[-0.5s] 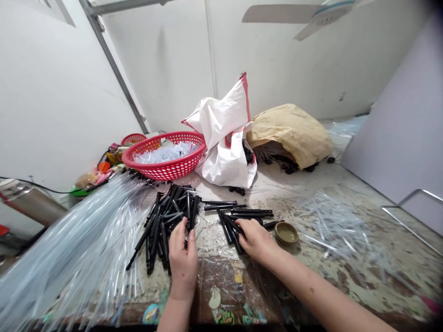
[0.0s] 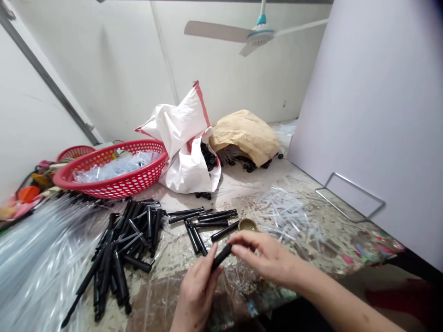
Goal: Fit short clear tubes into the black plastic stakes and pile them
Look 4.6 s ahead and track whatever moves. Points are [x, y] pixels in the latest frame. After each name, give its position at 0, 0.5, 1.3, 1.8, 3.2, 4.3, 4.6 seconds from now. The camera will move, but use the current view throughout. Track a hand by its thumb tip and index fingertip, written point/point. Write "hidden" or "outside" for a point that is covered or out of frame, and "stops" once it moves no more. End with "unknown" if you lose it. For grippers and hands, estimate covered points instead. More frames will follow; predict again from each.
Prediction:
black plastic stake: [219, 260] [210, 265] [207, 275] [202, 280] [199, 279] hidden hidden
short clear tube: hidden [265, 215] [247, 227] [218, 240] [213, 246] hidden hidden
left hand: [217, 270]/[216, 245] [214, 259]/[216, 254] [208, 263]/[207, 248] [204, 267]/[202, 248] [203, 273]/[199, 250] [198, 265]/[199, 253] [198, 261]/[200, 252]
right hand: [237, 247]/[231, 251] [267, 214]/[265, 217] [252, 223]/[252, 230] [223, 241]/[222, 244] [222, 251]/[217, 246] [249, 192]/[249, 189] [254, 191]/[254, 191]

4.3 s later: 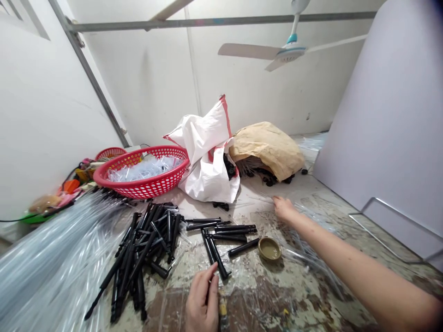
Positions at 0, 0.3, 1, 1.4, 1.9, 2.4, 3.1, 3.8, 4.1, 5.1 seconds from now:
black plastic stake: [218, 257] [218, 257] [216, 253] [233, 288] [204, 277] [208, 285] [213, 289] [210, 294] [209, 297] [213, 293]
short clear tube: hidden hidden hidden hidden [298, 223] [293, 220] [267, 246] [227, 257] [224, 258] [226, 263]
left hand: [217, 280]/[218, 267] [217, 275]/[218, 266] [204, 274]/[203, 266] [220, 293]/[210, 267] [211, 280]/[209, 268] [213, 277]/[211, 264] [216, 279]/[211, 257] [214, 282]/[209, 259] [213, 282]/[209, 260] [219, 285]/[220, 262]
right hand: [269, 206]/[269, 203] [276, 206]/[275, 206] [223, 266]/[219, 256] [245, 276]/[238, 270] [299, 225]/[298, 227] [297, 219]/[292, 221] [276, 245]/[274, 254] [234, 259]/[230, 263] [230, 259]/[227, 262] [229, 265]/[229, 275]

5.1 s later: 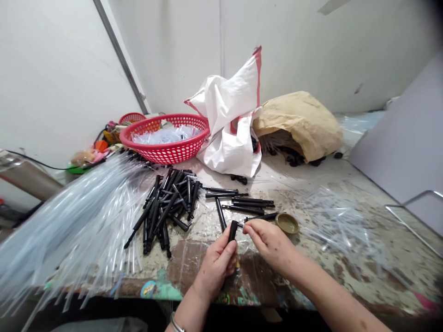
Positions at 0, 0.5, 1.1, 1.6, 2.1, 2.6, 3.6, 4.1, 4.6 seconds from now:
black plastic stake: [229, 247] [195, 217] [159, 185] hidden hidden hidden hidden hidden hidden
black plastic stake: hidden hidden [252, 202] [252, 202] [252, 202] [252, 202] [231, 237] [226, 234] [228, 244]
short clear tube: hidden hidden hidden hidden hidden hidden hidden [320, 214] [306, 215]
right hand: [247, 228]/[245, 236] [247, 226]/[241, 221] [291, 221]/[286, 230] [262, 194]/[259, 197] [254, 191]/[252, 192] [263, 191]/[260, 191] [245, 261]/[230, 243] [322, 212]/[324, 217] unknown

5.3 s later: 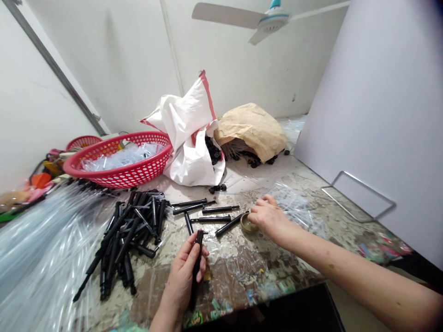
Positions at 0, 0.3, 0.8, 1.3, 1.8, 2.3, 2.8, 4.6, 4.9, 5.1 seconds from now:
black plastic stake: [196, 266] [195, 267] [190, 268] [191, 269] [193, 268] [180, 259] [107, 228] hidden hidden hidden
black plastic stake: [221, 209] [221, 209] [221, 209] [221, 209] [221, 209] [221, 209] [219, 211] [204, 260] [194, 271] [188, 272]
short clear tube: [248, 219] [229, 228] [206, 233] [206, 235] [208, 236] [192, 232] hidden hidden hidden hidden
left hand: [199, 244]/[200, 234] [198, 246]/[201, 234] [192, 247]/[198, 235] [195, 248]/[200, 234] [199, 247]/[207, 241] [182, 248]/[179, 233] [120, 219]/[98, 212] [194, 248]/[199, 239] [183, 256]/[190, 243] [180, 252]/[183, 237]
right hand: [253, 217]/[255, 225] [236, 227]/[235, 231] [212, 232]/[211, 235] [207, 235]/[210, 245] [209, 237]/[214, 246] [216, 237]/[212, 226] [228, 210]/[225, 215] unknown

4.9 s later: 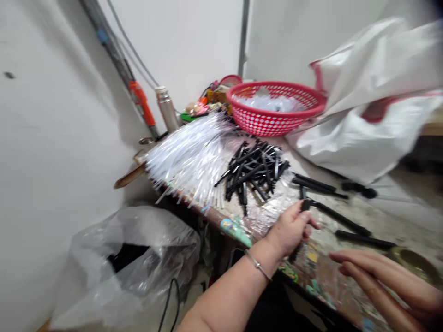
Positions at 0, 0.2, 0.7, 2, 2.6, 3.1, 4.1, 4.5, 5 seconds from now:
black plastic stake: [300, 231] [301, 227] [319, 227] [314, 227] [313, 229] [314, 228] [317, 232] [312, 231] hidden
short clear tube: hidden hidden outside outside [427, 246] [358, 212] [339, 216] [333, 213] hidden
left hand: [312, 214]/[314, 208] [315, 210]/[308, 198] [332, 212]/[323, 211] [326, 211]/[320, 208] [329, 215]/[321, 201] [323, 210]/[322, 202] [332, 217]/[332, 211] [328, 216]/[321, 206] unknown
right hand: [358, 281]/[337, 257] [439, 281]/[411, 261] outside outside outside/[432, 256] [371, 219]/[355, 217] [345, 217]/[337, 228] [342, 215]/[327, 216] [370, 266]/[348, 252]

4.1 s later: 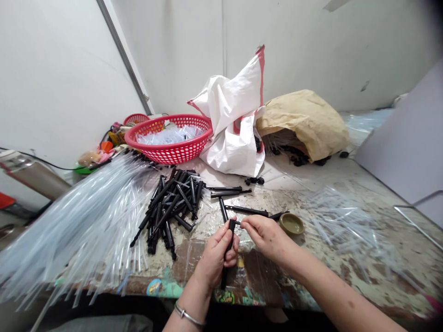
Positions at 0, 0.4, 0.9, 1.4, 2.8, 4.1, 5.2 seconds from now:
black plastic stake: [276, 217] [276, 217] [276, 217] [276, 217] [241, 237] [242, 244] [242, 246]
short clear tube: hidden hidden hidden hidden [314, 221] [287, 217] [260, 224]
right hand: [242, 223]/[244, 234] [241, 222]/[237, 227] [266, 260]/[254, 254] [311, 219]/[303, 221] [320, 222]/[319, 225] [293, 219]/[289, 223] [263, 227]/[267, 239]

